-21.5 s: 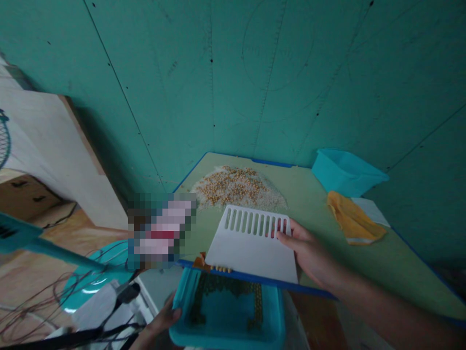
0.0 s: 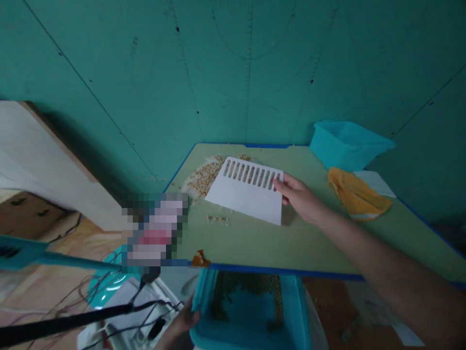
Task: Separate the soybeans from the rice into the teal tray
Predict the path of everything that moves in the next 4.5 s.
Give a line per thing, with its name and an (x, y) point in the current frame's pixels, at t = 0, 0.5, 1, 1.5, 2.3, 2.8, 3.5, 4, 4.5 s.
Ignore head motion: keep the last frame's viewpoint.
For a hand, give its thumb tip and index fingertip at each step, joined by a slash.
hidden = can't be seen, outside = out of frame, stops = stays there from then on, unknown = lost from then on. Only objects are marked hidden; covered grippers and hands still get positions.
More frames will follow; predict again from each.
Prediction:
white slotted plastic scraper: (248, 190) (238, 187) (234, 191) (232, 197) (240, 213) (247, 228) (252, 235) (258, 235) (265, 253)
shallow teal tray: (250, 309) (239, 315) (236, 316) (236, 317) (234, 315) (238, 305) (239, 307) (246, 303) (247, 302)
small bunch of soybeans: (218, 219) (218, 219) (218, 219) (219, 224) (218, 246) (228, 263) (232, 264) (234, 265) (236, 268)
left hand: (191, 312)/(196, 297) (187, 322)/(200, 292) (187, 323)/(198, 297) (185, 325)/(190, 306) (181, 323)/(193, 296) (183, 310)/(189, 295) (183, 313)/(198, 290) (186, 314)/(191, 301) (191, 306)/(201, 285)
right hand: (272, 181)/(271, 186) (259, 176)/(259, 177) (253, 177)/(252, 180) (251, 182)/(251, 184) (259, 193)/(262, 198) (267, 211)/(272, 216) (280, 233)/(270, 223) (285, 231)/(276, 224) (300, 258)/(290, 254)

